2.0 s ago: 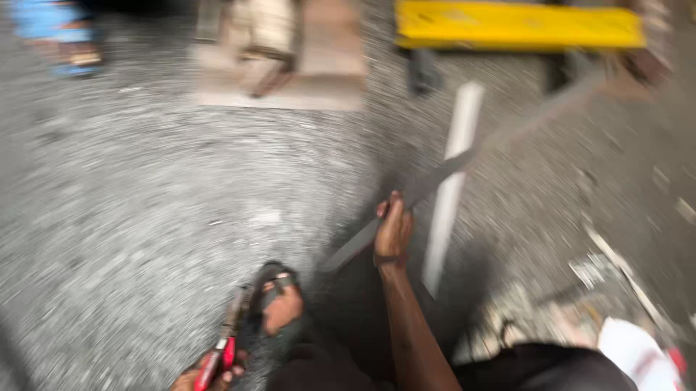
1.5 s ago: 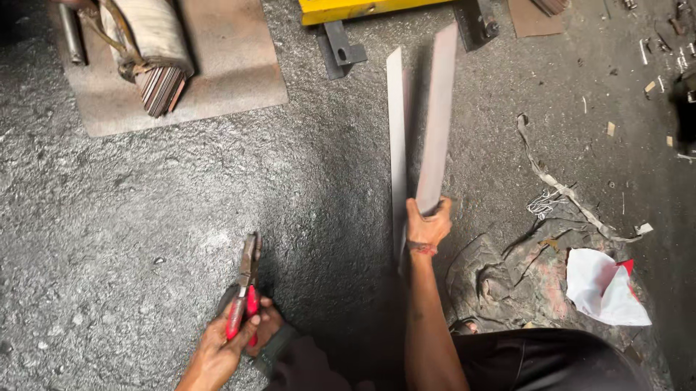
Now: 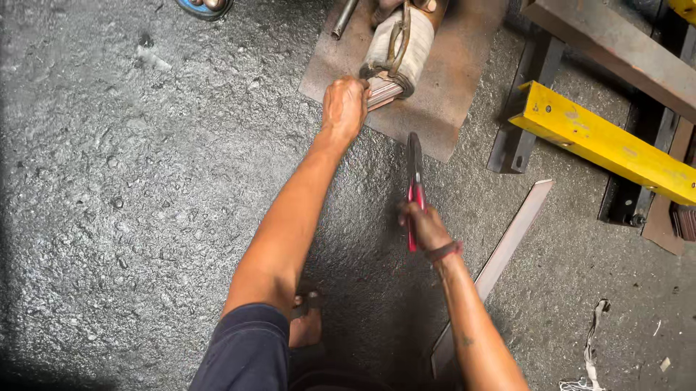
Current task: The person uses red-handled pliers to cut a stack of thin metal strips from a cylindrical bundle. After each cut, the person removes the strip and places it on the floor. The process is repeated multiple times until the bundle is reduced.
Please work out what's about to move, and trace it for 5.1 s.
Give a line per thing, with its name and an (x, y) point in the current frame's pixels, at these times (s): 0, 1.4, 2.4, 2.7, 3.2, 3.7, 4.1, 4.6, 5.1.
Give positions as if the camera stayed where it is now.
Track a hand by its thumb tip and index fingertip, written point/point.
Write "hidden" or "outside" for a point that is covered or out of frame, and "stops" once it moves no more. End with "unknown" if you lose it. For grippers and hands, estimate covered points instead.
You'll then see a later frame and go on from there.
red-handled pliers: (414, 190) (390, 133) (368, 179) (355, 217) (394, 160) (373, 153) (328, 255) (310, 294) (207, 380)
thin grey metal strip: hidden (378, 82) (389, 107) (386, 109) (389, 97) (384, 103) (372, 156) (357, 186) (299, 270)
left hand: (364, 92)/(365, 87) (362, 97)/(363, 88) (381, 191)/(378, 191) (356, 157)/(343, 165) (384, 168)/(380, 164) (382, 179)/(386, 173) (326, 303)/(332, 300) (312, 336)/(314, 322) (254, 356)/(257, 342)
right hand: (407, 203)/(402, 215) (393, 150)/(389, 150) (354, 204)/(349, 203) (350, 232)/(359, 224) (389, 166)/(393, 162) (364, 135)/(366, 145) (321, 254)/(322, 254) (380, 146)/(346, 158) (289, 304)/(275, 317)

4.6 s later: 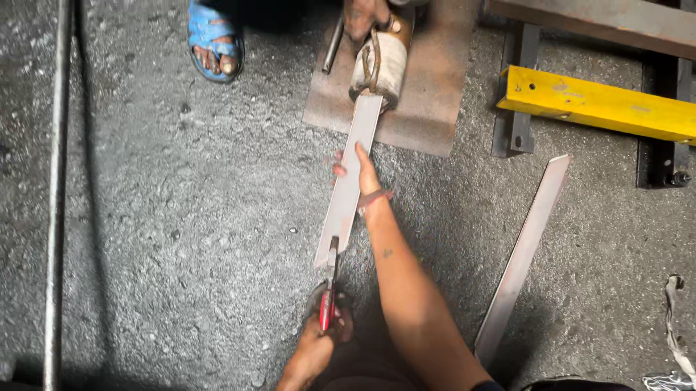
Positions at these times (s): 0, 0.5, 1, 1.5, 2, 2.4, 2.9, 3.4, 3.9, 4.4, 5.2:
red-handled pliers: (329, 288) (252, 379) (286, 308) (361, 308) (376, 315) (397, 287) (431, 229) (416, 186) (390, 156) (385, 149) (388, 149)
thin grey metal strip: (349, 180) (311, 261) (581, 222) (559, 267) (548, 273) (542, 270) (531, 259) stops
left hand: (336, 325)/(336, 313) (291, 355)/(293, 343) (292, 331)/(299, 316) (358, 337)/(365, 325) (374, 342)/(378, 334) (394, 320)/(391, 299) (360, 169)/(360, 170) (361, 121)/(362, 117) (363, 125)/(361, 123) (363, 125)/(361, 120) (358, 121)/(362, 120)
right hand: (359, 142)/(336, 159) (292, 273)/(284, 286) (516, 251)/(534, 259) (524, 295)/(554, 300) (523, 300)/(538, 297) (502, 284)/(555, 300) (424, 240)/(416, 242) (414, 205)/(417, 216) (394, 173)/(393, 171) (391, 170)/(394, 169) (394, 164)/(395, 161)

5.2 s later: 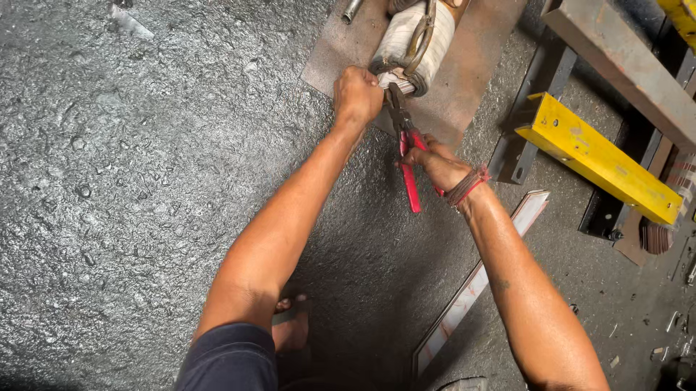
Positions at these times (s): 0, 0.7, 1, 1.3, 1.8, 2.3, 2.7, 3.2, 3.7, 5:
red-handled pliers: (406, 141) (388, 141) (387, 155) (382, 153) (346, 233) (366, 265) stops
rust-stained metal strip: (394, 83) (383, 92) (400, 98) (384, 100) (383, 131) (389, 108) (386, 116) (299, 276) (578, 281) (490, 282)
left hand: (370, 86)/(374, 86) (408, 136)/(403, 152) (392, 160)/(394, 162) (395, 154)/(391, 158) (360, 223)/(349, 234) (398, 144)/(363, 105) (380, 133)/(369, 135) (216, 385)/(218, 370) (436, 324)/(439, 335) (379, 95)/(379, 97)
right hand: (406, 160)/(404, 154) (370, 151)/(362, 157) (367, 164)/(362, 168) (363, 170)/(359, 177) (344, 244)/(343, 244) (374, 256)/(398, 249) (421, 162)/(400, 164) (330, 238)/(333, 228) (526, 290)/(542, 287) (356, 284)/(356, 276)

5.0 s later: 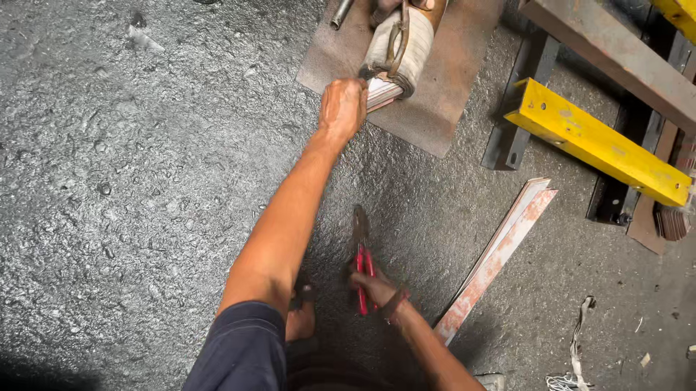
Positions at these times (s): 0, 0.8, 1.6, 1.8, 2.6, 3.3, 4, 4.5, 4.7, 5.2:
red-handled pliers: (363, 258) (415, 149) (413, 136) (396, 137) (350, 229) (421, 147) (403, 126) (385, 125) (379, 123) (390, 151)
bunch of rust-stained metal strips: hidden hidden hidden (386, 98) (384, 89) (391, 85) (396, 86) (383, 88) (383, 84) (405, 97)
left hand: (363, 91)/(364, 93) (387, 97)/(384, 99) (385, 94)/(381, 95) (397, 122)/(389, 136) (374, 147)/(379, 163) (376, 83)/(375, 84) (382, 89)/(377, 89) (394, 153)/(397, 149) (385, 142)/(388, 135) (392, 151)/(395, 152)
right hand: (356, 278)/(356, 271) (417, 166)/(411, 170) (406, 151)/(411, 166) (385, 144)/(390, 157) (350, 196)/(347, 194) (418, 164)/(414, 170) (402, 134)/(398, 144) (373, 117)/(369, 127) (366, 113)/(367, 122) (363, 125)/(365, 129)

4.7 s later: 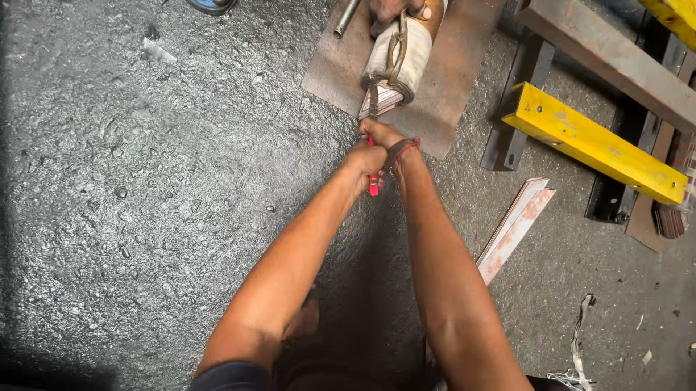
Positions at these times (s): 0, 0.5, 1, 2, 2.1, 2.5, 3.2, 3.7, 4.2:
red-handled pliers: (373, 139) (374, 166) (372, 153) (388, 164) (390, 158) (387, 156) (368, 268) stops
bunch of rust-stained metal strips: (377, 101) (399, 113) (404, 98) (385, 112) (387, 110) (390, 105) (378, 154) (379, 127) (367, 159)
left hand: (380, 156)/(382, 150) (386, 166)/(389, 167) (381, 172)/(382, 178) (396, 188)/(395, 175) (397, 183)/(399, 172) (395, 174)/(398, 177) (370, 198)/(345, 172) (384, 167)/(354, 139) (357, 234)/(329, 200)
right hand: (361, 127)/(362, 136) (359, 139)/(360, 143) (357, 145)/(358, 154) (382, 157)/(382, 159) (382, 154)/(381, 157) (369, 162)/(374, 169) (358, 274)/(381, 269) (382, 137)/(375, 144) (336, 217)/(334, 209)

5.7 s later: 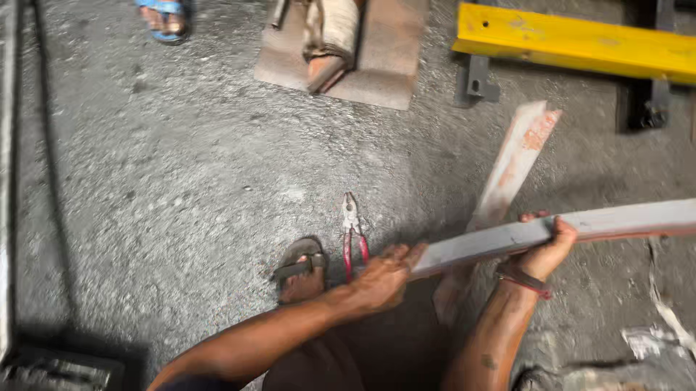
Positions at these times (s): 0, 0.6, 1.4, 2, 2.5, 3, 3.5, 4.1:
red-handled pliers: (352, 236) (352, 236) (352, 236) (352, 236) (352, 236) (352, 236) (352, 236) (340, 264)
bunch of rust-stained metal strips: (565, 228) (532, 206) (504, 205) (497, 193) (501, 182) (498, 175) (498, 189) (468, 204)
left hand: (404, 268)/(418, 240) (471, 304)/(478, 298) (477, 299)/(484, 296) (474, 299)/(478, 298) (495, 196)/(521, 186) (500, 159)/(514, 156) (486, 170)/(499, 163) (275, 88)/(268, 81)
right hand: (560, 215)/(538, 207) (514, 197)/(541, 198) (477, 193)/(523, 198) (472, 203)/(525, 198) (461, 232)/(507, 237) (452, 262)/(493, 259) (460, 276)/(507, 285) (314, 272)/(344, 251)

